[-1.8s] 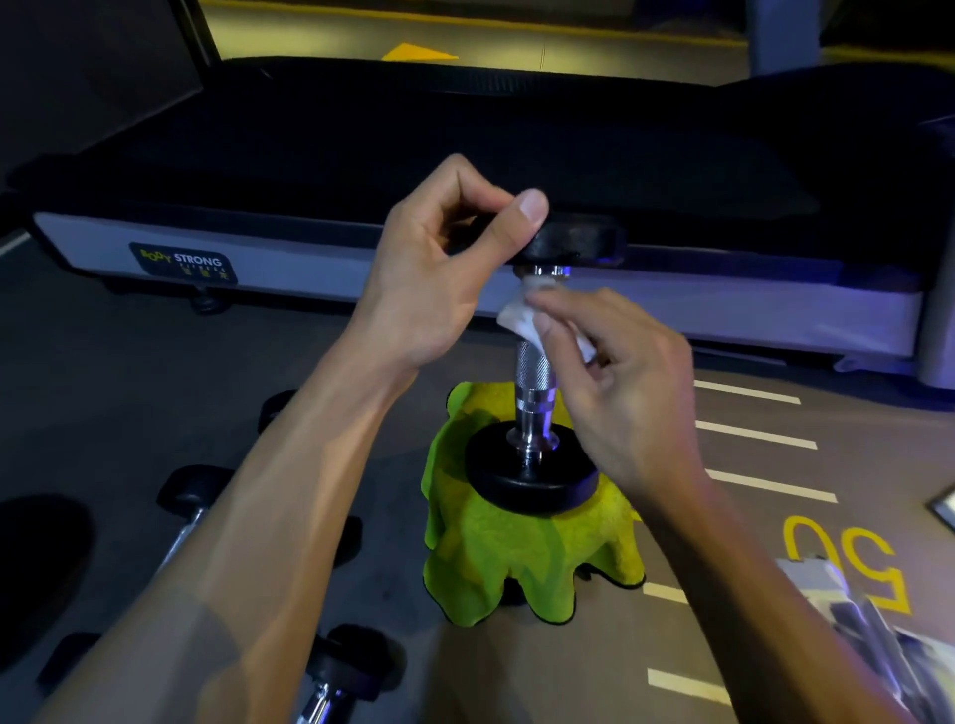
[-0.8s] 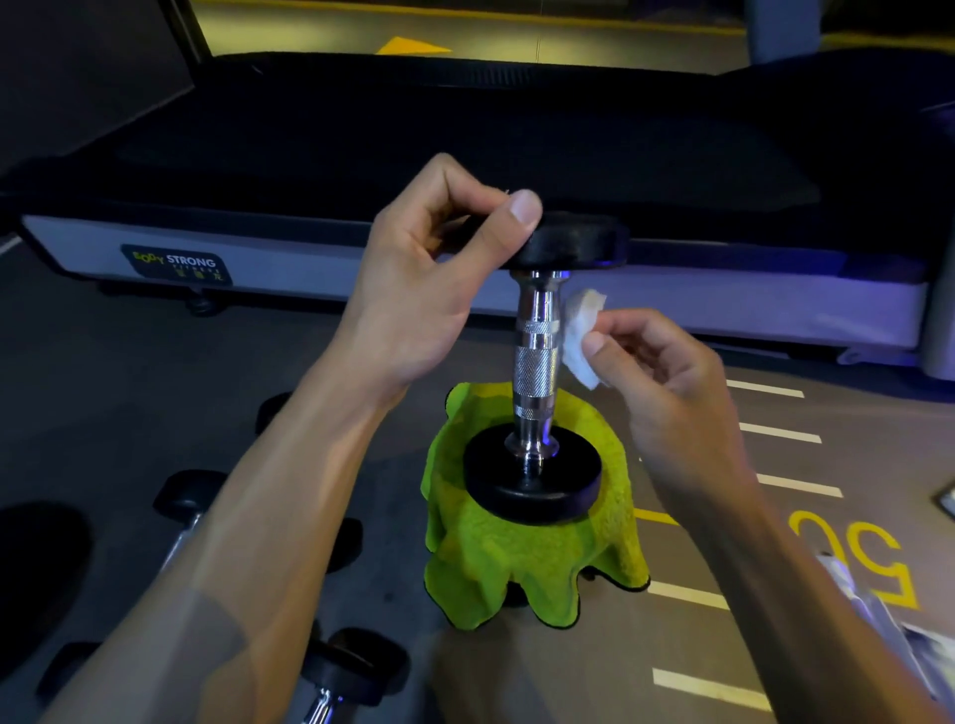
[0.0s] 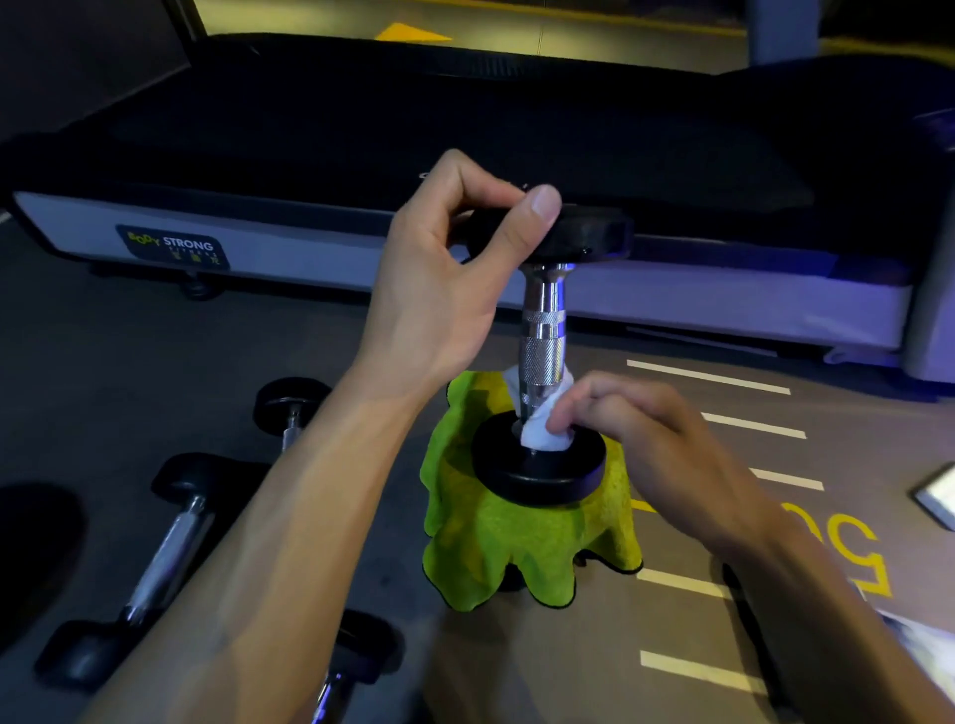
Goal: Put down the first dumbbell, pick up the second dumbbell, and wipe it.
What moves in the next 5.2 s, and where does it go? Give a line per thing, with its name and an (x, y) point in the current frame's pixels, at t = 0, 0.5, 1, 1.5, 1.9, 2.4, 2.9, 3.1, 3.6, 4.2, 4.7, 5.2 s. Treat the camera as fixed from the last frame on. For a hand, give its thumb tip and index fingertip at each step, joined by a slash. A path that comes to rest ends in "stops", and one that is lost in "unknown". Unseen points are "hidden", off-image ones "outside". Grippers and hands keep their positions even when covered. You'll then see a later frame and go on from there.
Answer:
small black dumbbell with banded chrome handle: (543, 354) (539, 355) (541, 357) (545, 359) (548, 363) (522, 371) (533, 372) (538, 370) (534, 366) (534, 368) (522, 363) (534, 363)
white wet wipe: (543, 411) (554, 417) (527, 413) (531, 410) (542, 407) (517, 419) (541, 414) (541, 411) (535, 398) (554, 367) (536, 395) (540, 397)
left hand: (543, 198)/(520, 220) (541, 196)/(516, 222) (550, 198)/(521, 220) (547, 202)/(521, 222) (573, 205)/(522, 231) (514, 249)/(510, 214) (533, 252)/(529, 203) (544, 250)/(547, 202) (536, 251)/(537, 199) (536, 250)/(538, 196) (519, 244)/(520, 194) (538, 244)/(544, 196)
right hand: (574, 412)/(555, 437) (551, 435)/(538, 394) (521, 427)/(512, 402) (536, 434)/(508, 406) (528, 421)/(518, 401) (513, 434)/(500, 413) (507, 427)/(529, 415) (524, 428)/(513, 422) (509, 401)/(533, 397) (534, 367)/(521, 368) (551, 410)/(546, 363) (544, 394)/(522, 382)

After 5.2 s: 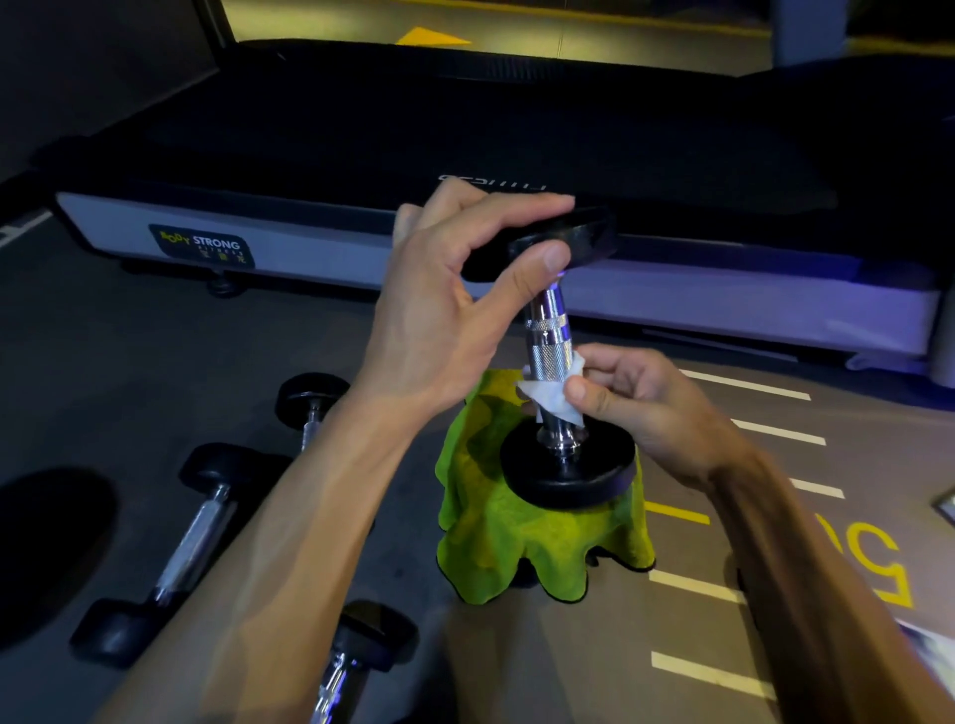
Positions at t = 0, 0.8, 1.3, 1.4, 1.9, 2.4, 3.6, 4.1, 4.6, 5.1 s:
white wet wipe: (557, 394) (561, 385) (569, 381) (567, 376) (567, 359) (564, 375) (548, 353) (557, 328) (559, 343) (580, 354)
left hand: (559, 244)/(565, 198) (577, 244)/(587, 198) (572, 246)/(577, 201) (568, 247)/(577, 202) (560, 247)/(568, 202) (565, 247)/(570, 202) (550, 246)/(551, 199) (558, 245)/(560, 196) (561, 245)/(561, 194) (599, 261)/(588, 179)
right hand: (561, 390)/(539, 379) (554, 390)/(535, 372) (526, 384)/(552, 385) (542, 364)/(544, 365) (516, 357)/(547, 360) (565, 360)/(550, 342) (542, 314)/(539, 346) (517, 351)/(576, 273) (549, 336)/(551, 293) (577, 330)/(558, 323)

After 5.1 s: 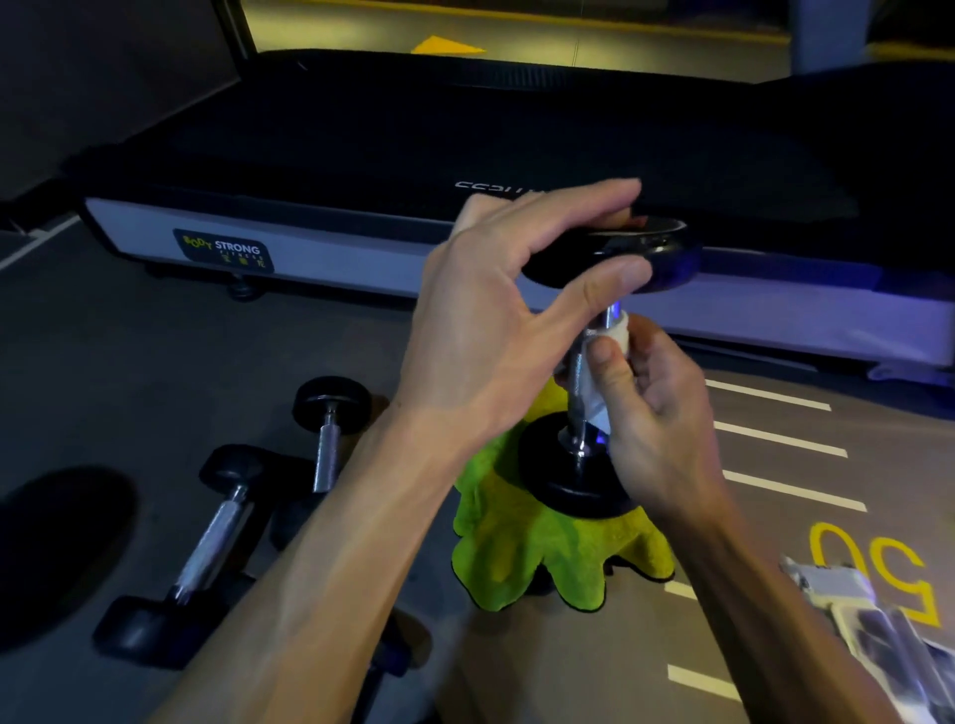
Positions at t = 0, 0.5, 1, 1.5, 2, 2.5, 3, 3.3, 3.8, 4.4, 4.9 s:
small black dumbbell with banded chrome handle: (588, 373) (574, 371) (592, 363) (598, 363) (597, 360) (579, 352) (590, 337) (590, 347) (552, 354) (539, 338) (557, 347)
white wet wipe: (603, 361) (596, 384) (615, 360) (613, 334) (607, 336) (583, 327) (586, 314) (596, 304) (573, 319) (539, 284) (573, 345)
left hand: (627, 270)/(616, 189) (594, 264)/(607, 225) (638, 242)/(634, 204) (663, 237)/(647, 194) (667, 229)/(653, 189) (554, 208)/(576, 192) (589, 253)/(563, 216) (541, 247)/(555, 205) (580, 243)/(584, 200) (541, 204)/(556, 181) (564, 224)/(588, 195)
right hand: (600, 337)/(581, 331) (579, 363)/(611, 327) (633, 337)/(597, 371) (593, 302)/(608, 298) (599, 303)/(574, 304) (577, 284)/(560, 291) (549, 304)/(584, 309) (568, 287)/(576, 285) (564, 281)/(558, 248) (544, 295)/(522, 306) (568, 296)/(508, 312)

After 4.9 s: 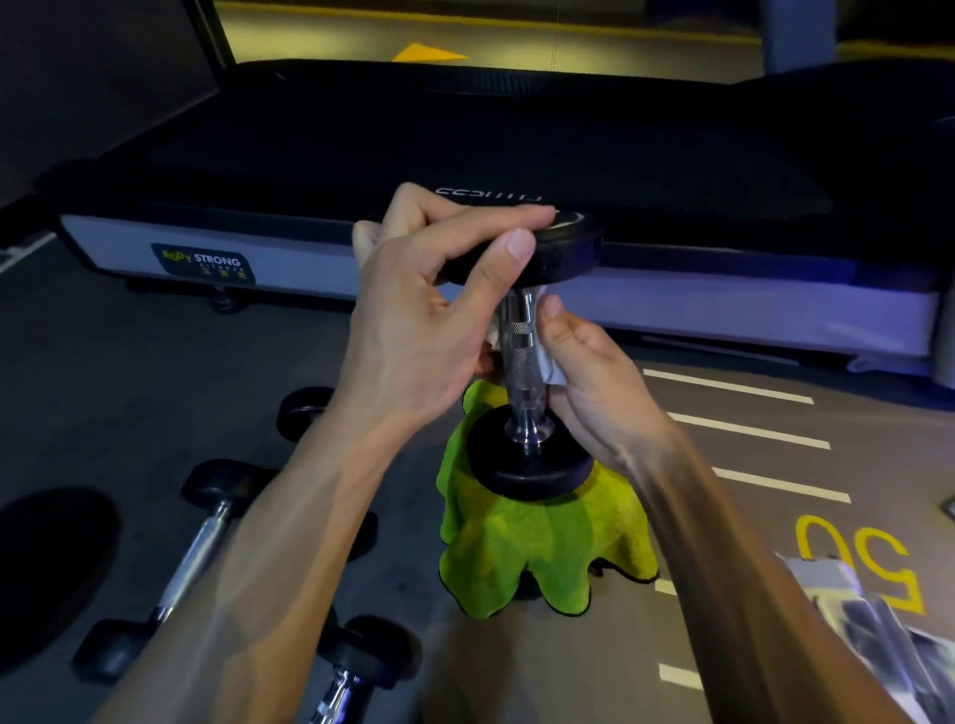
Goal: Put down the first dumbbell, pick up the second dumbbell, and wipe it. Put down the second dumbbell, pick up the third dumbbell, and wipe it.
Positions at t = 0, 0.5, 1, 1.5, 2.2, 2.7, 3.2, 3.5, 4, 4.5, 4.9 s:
small black dumbbell with banded chrome handle: (521, 355) (522, 355) (523, 355) (507, 358) (383, 354) (379, 496) (406, 535) (406, 543) stops
large black dumbbell with knurled steel handle: (307, 427) (307, 427) (307, 427) (307, 427) (307, 427) (307, 427) (307, 427) (307, 427) (307, 427) (319, 383) (310, 354)
white wet wipe: (546, 351) (549, 376) (548, 338) (535, 380) (475, 402) (417, 444) (427, 410) (416, 405) (426, 383) (432, 384) (445, 394)
left hand: (526, 232)/(548, 203) (525, 225)/(543, 193) (526, 225)/(543, 192) (512, 368)/(516, 355) (386, 348)/(399, 347) (387, 487)/(383, 501) (424, 523)/(403, 535) (403, 498)/(384, 517) (327, 420)/(287, 431) (332, 431)/(316, 455) (320, 420)/(315, 459)
right hand: (539, 302)/(482, 319) (540, 403)/(532, 423) (523, 367)/(518, 378) (512, 416)/(500, 411) (482, 436)/(483, 453) (435, 472)/(410, 449) (453, 431)/(429, 400) (439, 420)/(415, 396) (447, 395)/(426, 385) (454, 392)/(434, 382) (469, 401)/(449, 389)

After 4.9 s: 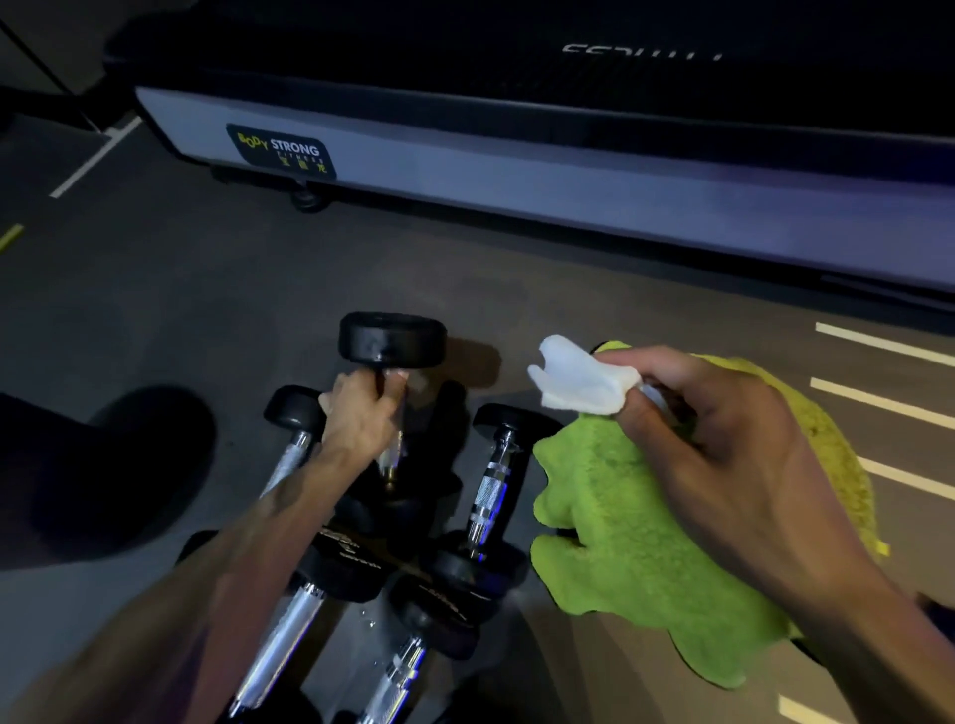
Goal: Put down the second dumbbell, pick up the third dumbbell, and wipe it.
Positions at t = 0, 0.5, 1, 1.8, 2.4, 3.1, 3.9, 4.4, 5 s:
large black dumbbell with knurled steel handle: (391, 425) hidden hidden outside outside hidden hidden hidden hidden
white wet wipe: (582, 378) (804, 398) outside (909, 402) (841, 358) outside (748, 482) (743, 467) (823, 244)
left hand: (403, 361)/(397, 401) (520, 272)/(502, 289) outside/(873, 340) (953, 161)/(874, 189) (759, 166)/outside outside outside (929, 71)/outside outside
right hand: (620, 395)/(590, 372) (839, 427)/(798, 385) outside (847, 430)/(873, 434) (781, 389)/(817, 421) outside (764, 484)/(726, 472) (769, 460)/(721, 443) (879, 305)/(830, 240)

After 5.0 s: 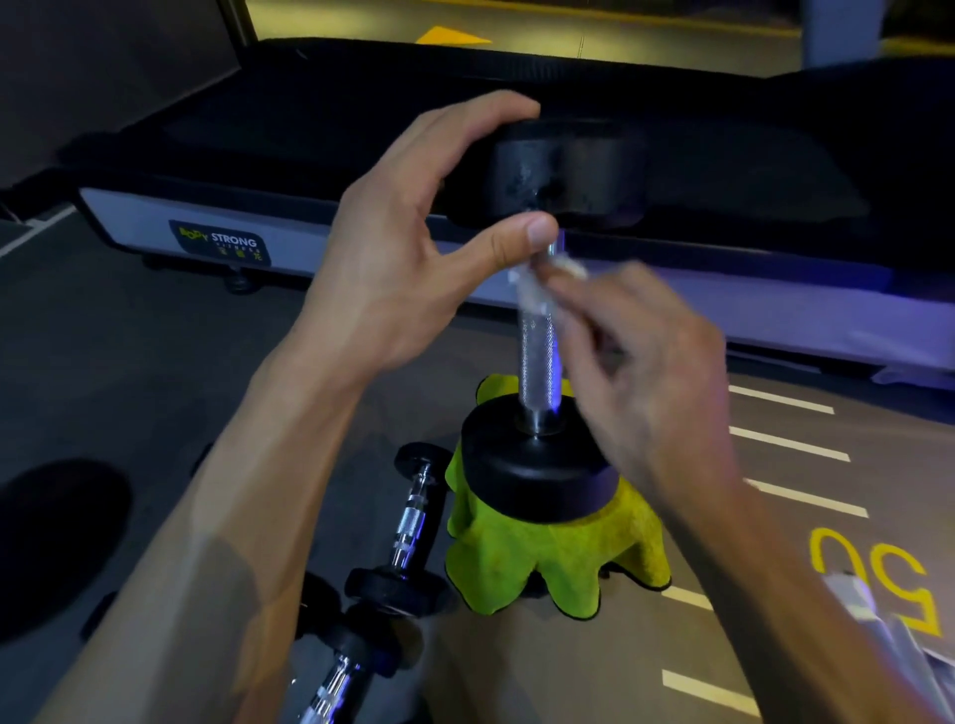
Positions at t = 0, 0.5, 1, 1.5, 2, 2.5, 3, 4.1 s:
large black dumbbell with knurled steel handle: (540, 328) (540, 322) (540, 318) (535, 320) (540, 334) (545, 333) (533, 329) (527, 354)
white wet wipe: (540, 284) (538, 346) (535, 355) (536, 336) (545, 272) (541, 355) (544, 420) (537, 387)
left hand: (545, 221)/(514, 126) (539, 201)/(517, 122) (507, 163)/(515, 120) (492, 163)/(501, 122) (497, 185)/(507, 131) (508, 183)/(519, 132) (482, 177)/(499, 135) (607, 260)/(485, 145)
right hand: (567, 310)/(543, 282) (554, 360)/(541, 337) (548, 362)/(534, 346) (549, 347)/(534, 334) (584, 277)/(575, 264) (549, 373)/(538, 365) (552, 427)/(552, 425) (529, 392)/(518, 362)

